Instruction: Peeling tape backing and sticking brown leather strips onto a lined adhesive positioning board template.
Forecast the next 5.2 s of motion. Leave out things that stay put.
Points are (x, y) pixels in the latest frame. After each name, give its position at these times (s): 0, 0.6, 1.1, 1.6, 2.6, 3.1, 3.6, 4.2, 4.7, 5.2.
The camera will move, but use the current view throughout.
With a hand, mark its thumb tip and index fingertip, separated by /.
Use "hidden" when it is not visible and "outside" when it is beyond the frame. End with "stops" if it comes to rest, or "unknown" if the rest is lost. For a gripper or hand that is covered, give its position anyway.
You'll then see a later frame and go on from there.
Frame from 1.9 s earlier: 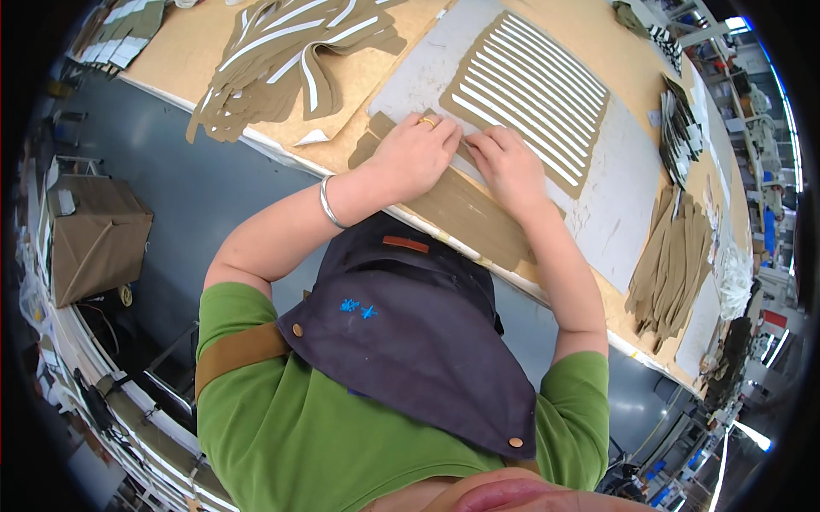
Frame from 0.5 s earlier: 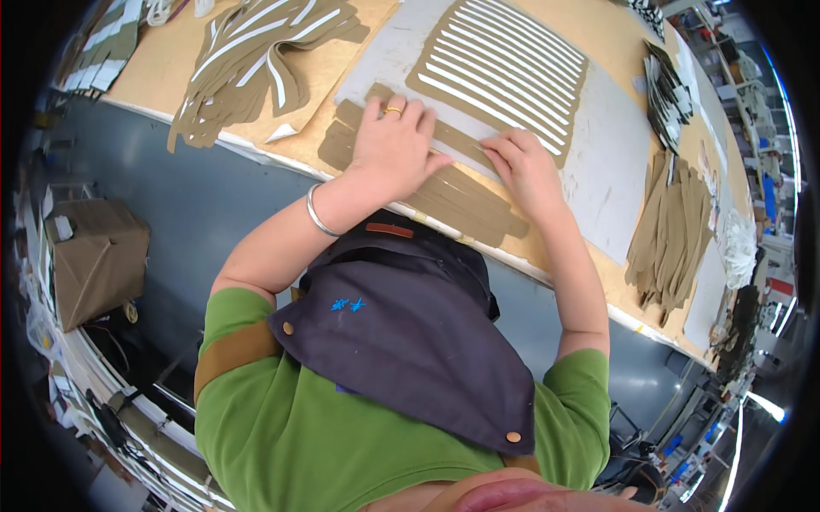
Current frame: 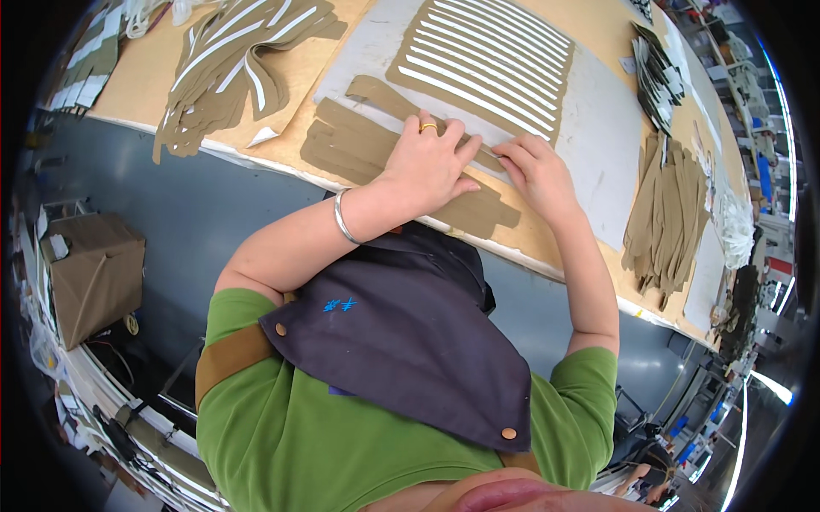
brown leather strip: (429, 124) (425, 122) (428, 125) (432, 135) (420, 158) stops
brown leather strip: (477, 100) (477, 100) (477, 100) (477, 100) (475, 101) (504, 89) outside (473, 138) (437, 114) (435, 115)
left hand: (468, 182)/(471, 132) (480, 196)/(492, 150) (471, 174)/(470, 147) (467, 157)/(467, 146) (500, 136)/(500, 130) (504, 83)/(499, 89) outside (418, 125)/(426, 112) (419, 102)/(422, 93) (404, 100)/(418, 101)
right hand: (503, 162)/(499, 153) (516, 172)/(505, 161) (526, 186)/(510, 168) (477, 165)/(491, 138) (566, 127)/(566, 123) (553, 137)/(545, 128) (547, 117)/(548, 103) (560, 175)/(564, 161) (434, 118)/(446, 110) (449, 122)/(445, 113)

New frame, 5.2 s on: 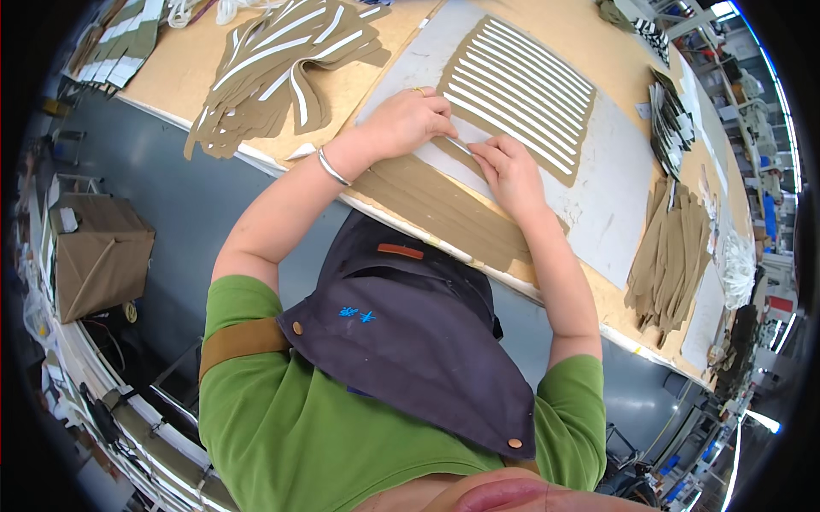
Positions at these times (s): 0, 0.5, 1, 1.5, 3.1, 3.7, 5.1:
brown leather strip: (464, 151) (459, 149) (458, 153) (463, 153) (449, 139) (447, 143) (448, 190)
left hand: (437, 134)/(450, 136) (436, 136)/(459, 105) (440, 163)/(448, 130) (459, 164)/(456, 118) (460, 168)/(471, 143) (476, 173)/(483, 156) outside
right hand: (477, 158)/(474, 150) (464, 145)/(458, 135) (465, 152)/(460, 143) (472, 154)/(473, 147) (514, 192)/(518, 182) (518, 182)/(525, 181) (585, 171)/(585, 158)

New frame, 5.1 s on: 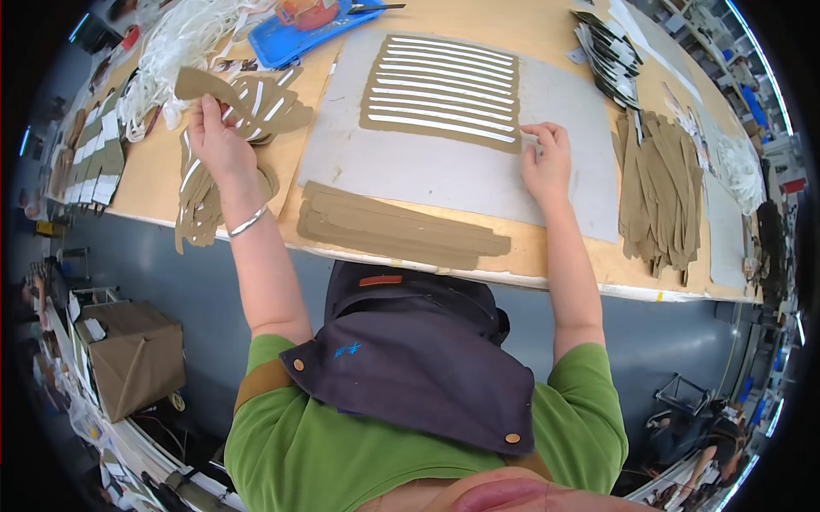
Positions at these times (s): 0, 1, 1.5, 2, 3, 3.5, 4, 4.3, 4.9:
brown leather strip: (220, 92) (412, 163) (398, 164) (398, 161) (395, 169) (421, 174) (399, 168) stops
left hand: (210, 96)/(216, 93) (369, 174)/(373, 161) (381, 157)/(377, 150) (375, 155)/(381, 150) (389, 189)/(383, 153) (436, 209)/(421, 170) (437, 208)/(423, 163) (464, 227)/(456, 181) (426, 202)/(415, 163)
right hand: (531, 141)/(526, 128) (482, 187)/(463, 180) (407, 159)/(410, 141) (409, 164)/(410, 157) (405, 164)/(393, 154) (462, 186)/(459, 179) (466, 189)/(464, 182) (484, 196)/(481, 189) (500, 209)/(484, 195)

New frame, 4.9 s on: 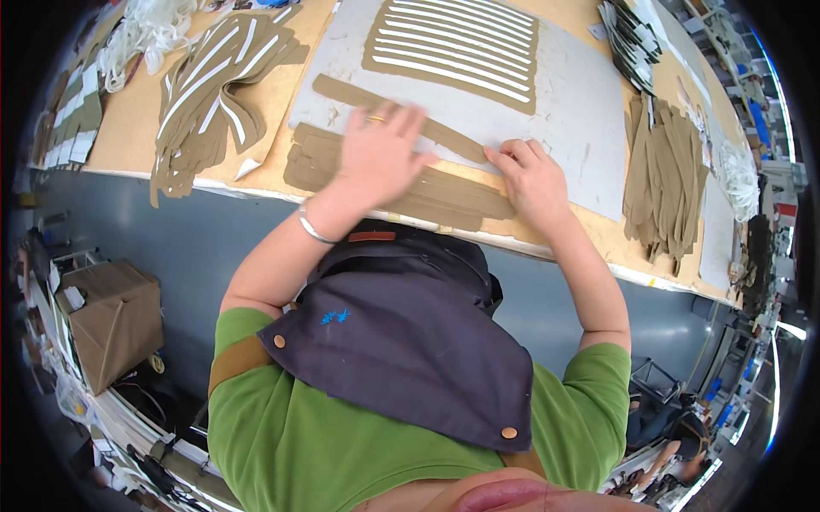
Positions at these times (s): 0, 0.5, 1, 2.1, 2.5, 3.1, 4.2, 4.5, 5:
brown leather strip: (452, 77) (452, 77) (452, 77) (296, 21) (353, 60) (414, 111) (401, 108) (404, 110) (414, 113)
brown leather strip: (402, 116) (413, 114) (442, 146) (410, 163) stops
left hand: (429, 153)/(422, 111) (457, 144)/(457, 133) (386, 154)/(375, 135) (246, 7)/(253, 6) (410, 82)/(416, 72) (382, 102)/(379, 80) (383, 100)/(392, 94) (375, 100)/(391, 97) (338, 91)/(356, 71)
right hand: (507, 171)/(491, 153) (493, 150)/(494, 127) (525, 160)/(526, 156) (539, 101)/(531, 93) (467, 81)/(465, 69) (460, 120)/(463, 96) (419, 114)/(414, 105) (424, 116)/(416, 107) (426, 115)/(410, 104)

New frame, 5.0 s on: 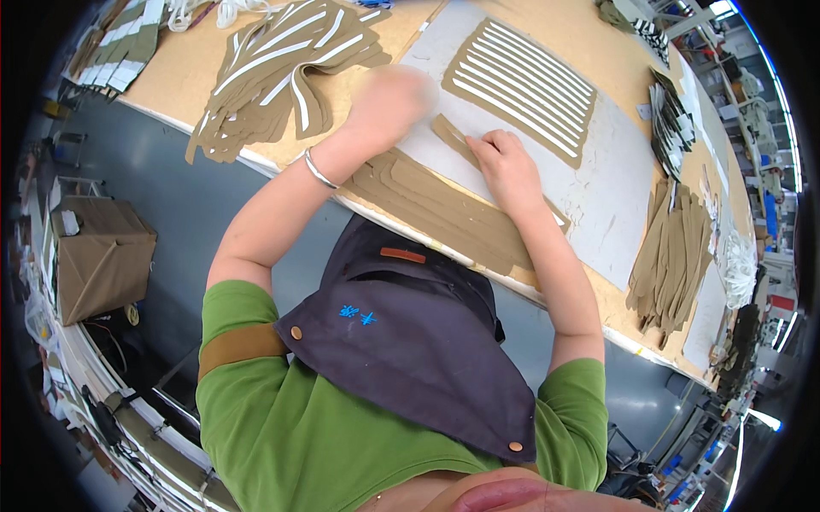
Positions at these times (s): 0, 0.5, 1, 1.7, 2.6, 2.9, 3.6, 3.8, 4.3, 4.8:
brown leather strip: (471, 151) (474, 155) (478, 155) (461, 148) (455, 147) (455, 146) (456, 147) (457, 146) (467, 201) (453, 198)
left hand: (407, 109)/(428, 95) (463, 181)/(471, 141) (476, 188)/(476, 141) (490, 201)/(496, 160) (497, 212)/(518, 181) (497, 214)/(518, 181) (485, 187)/(497, 162) (491, 187)/(500, 165) (409, 169)/(396, 166) (547, 154)/(546, 151)
right hand: (481, 156)/(470, 141) (505, 177)/(503, 167) (490, 159)/(490, 152) (520, 191)/(518, 182) (536, 203)/(526, 189) (540, 207)/(527, 189) (501, 184)/(511, 176) (503, 189)/(510, 184) (550, 232)/(553, 230) (586, 158)/(581, 145)

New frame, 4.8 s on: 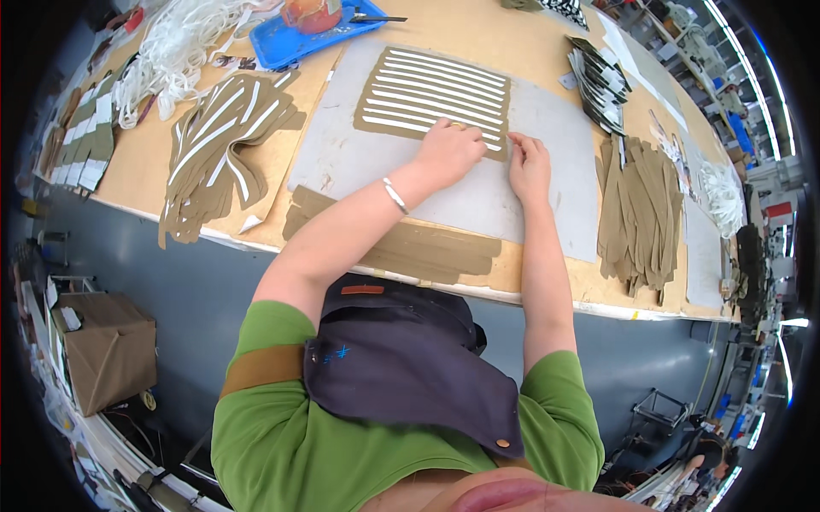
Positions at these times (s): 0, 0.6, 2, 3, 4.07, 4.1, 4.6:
brown leather strip: (429, 134) (304, 76) (399, 184) (393, 172) stops
left hand: (473, 157)/(473, 154) (267, 72)/(269, 72) (385, 181)/(381, 167) (367, 161)/(383, 159) (402, 192)/(388, 150) (396, 185)/(379, 145) (453, 233)/(451, 190)
right hand: (518, 148)/(509, 137) (514, 152)/(506, 140) (399, 176)/(404, 156) (409, 174)/(404, 167) (445, 192)/(445, 185) (439, 188)/(439, 182) (468, 205)/(466, 198)

